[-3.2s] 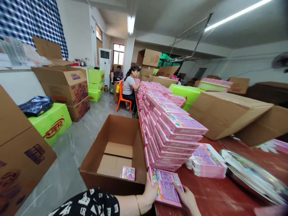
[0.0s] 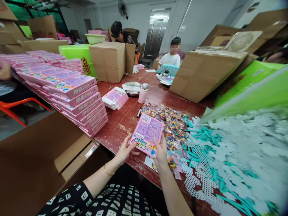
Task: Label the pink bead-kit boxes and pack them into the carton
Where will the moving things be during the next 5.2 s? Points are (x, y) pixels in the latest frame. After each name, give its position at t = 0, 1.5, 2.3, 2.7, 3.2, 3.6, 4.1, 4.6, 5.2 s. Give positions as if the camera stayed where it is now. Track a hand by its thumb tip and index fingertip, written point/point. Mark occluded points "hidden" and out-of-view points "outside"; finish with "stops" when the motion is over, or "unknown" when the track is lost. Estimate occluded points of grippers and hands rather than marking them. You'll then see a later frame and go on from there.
pink bead-kit box: (147, 134) (146, 154) (205, 142) (210, 142) stops
pile of colorful bead packets: (169, 120) (169, 120) (169, 120) (169, 120) (169, 120) (169, 120) (155, 116) (168, 126) (170, 125)
left hand: (135, 142)/(134, 132) (134, 151)/(135, 147) (122, 138)/(121, 135) (122, 137)/(120, 135) (126, 145)/(127, 144) (123, 133)/(123, 131) (144, 106)/(143, 105) (157, 117)/(155, 115) (142, 124)/(138, 118)
right hand: (154, 137)/(158, 131) (168, 163)/(168, 153) (212, 148)/(233, 151) (184, 151)/(178, 145) unknown

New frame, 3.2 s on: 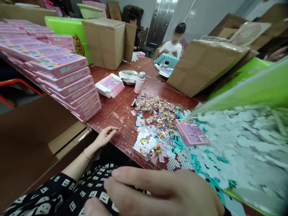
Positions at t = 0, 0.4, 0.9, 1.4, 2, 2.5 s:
pile of colorful bead packets: (158, 113) (158, 113) (148, 106) (159, 116) (161, 114) (163, 113)
left hand: (115, 130)/(117, 129) (114, 119)/(115, 117) (138, 96)/(137, 94) (150, 107)/(148, 104) (134, 112)/(131, 107) (127, 126)/(129, 122)

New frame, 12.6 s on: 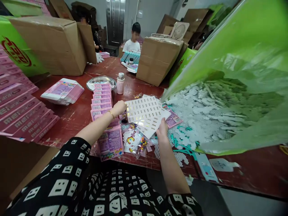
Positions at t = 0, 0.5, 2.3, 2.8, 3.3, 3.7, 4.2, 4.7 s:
sheet of small labels: (142, 110) (145, 117) (177, 113) stops
folded, partly used label sheet: (154, 123) (164, 127) (194, 130) (141, 118) (137, 120) (119, 131) (128, 144) (140, 146)
white label backing sheet: hidden hidden hidden (152, 130) (153, 129) (154, 128) (158, 119) (160, 129)
left hand: (128, 104)/(126, 104) (143, 129)/(148, 117) (152, 138)/(160, 128) (124, 119)/(128, 117) (114, 122)/(119, 119) (110, 139)/(114, 135) (113, 143)/(117, 142) (139, 120)/(137, 120)
right hand: (163, 117)/(160, 116) (169, 121)/(171, 121) (200, 125)/(205, 122) (163, 120)/(161, 122) unknown

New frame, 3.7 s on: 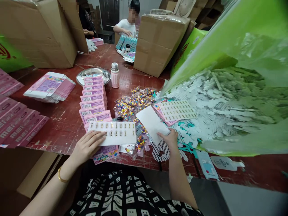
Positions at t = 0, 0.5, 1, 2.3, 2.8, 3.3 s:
folded, partly used label sheet: (112, 133) (119, 152) (133, 154) (132, 159) (127, 156) (126, 153)
white label backing sheet: (153, 124) (156, 118) (157, 133) (144, 127) (138, 126) (141, 126)
left hand: (101, 142)/(105, 138) (100, 152)/(106, 149) (131, 124)/(130, 122) (128, 129)/(122, 135) (124, 129)/(119, 134) (123, 127)/(121, 130)
right hand: (158, 132)/(167, 128) (174, 128)/(176, 128) (186, 144)/(194, 142) (167, 125)/(168, 126) (167, 125)/(174, 107) (166, 125)/(171, 111)

